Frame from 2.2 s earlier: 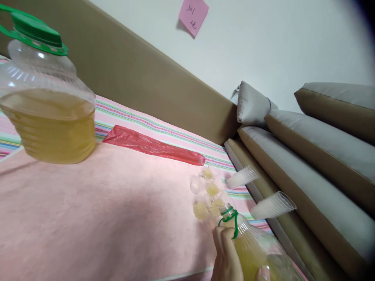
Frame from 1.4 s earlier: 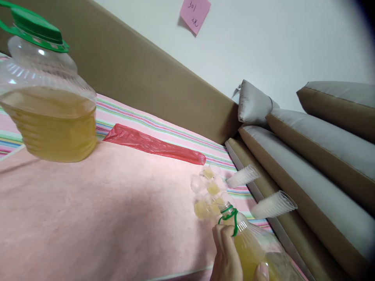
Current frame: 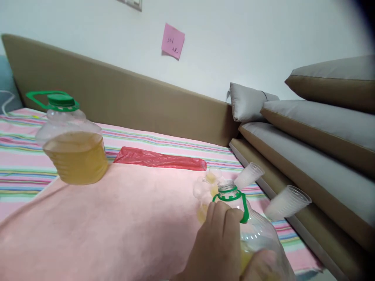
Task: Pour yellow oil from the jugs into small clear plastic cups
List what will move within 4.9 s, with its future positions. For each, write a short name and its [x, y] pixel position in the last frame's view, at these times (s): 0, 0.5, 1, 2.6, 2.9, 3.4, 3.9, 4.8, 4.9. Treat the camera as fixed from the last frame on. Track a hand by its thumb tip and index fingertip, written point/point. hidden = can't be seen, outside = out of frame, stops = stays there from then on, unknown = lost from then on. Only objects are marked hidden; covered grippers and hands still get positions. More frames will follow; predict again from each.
uncapped clear oil jug with green handle: [253, 242] [168, 240] [89, 222] outside [28, 201] stops
small clear plastic cup of oil: [202, 212] [202, 212] [202, 212] [202, 212] [202, 212] [202, 212] [206, 212] [216, 197] [220, 186]
left hand: [264, 251]/[249, 220] [166, 196]/[151, 221] unknown

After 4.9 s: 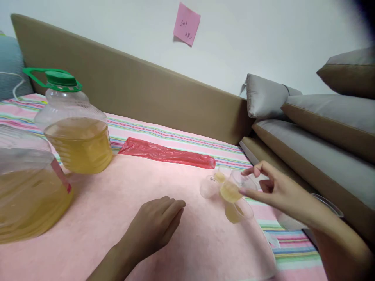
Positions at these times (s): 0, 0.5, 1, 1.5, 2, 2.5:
small clear plastic cup of oil: [233, 187] [213, 166] [208, 169] [207, 171] stops
right hand: [239, 188]/[257, 181] [212, 162]/[225, 157] [208, 170]/[216, 164] [207, 173]/[215, 165] [206, 167]/[215, 164] [213, 181]/[227, 177]

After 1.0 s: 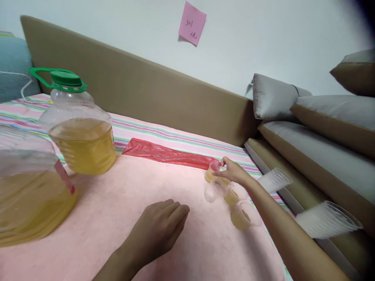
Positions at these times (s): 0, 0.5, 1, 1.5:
right hand: [213, 173]/[222, 166] [213, 175]/[220, 167] [211, 170]/[221, 167] [220, 185]/[234, 181]

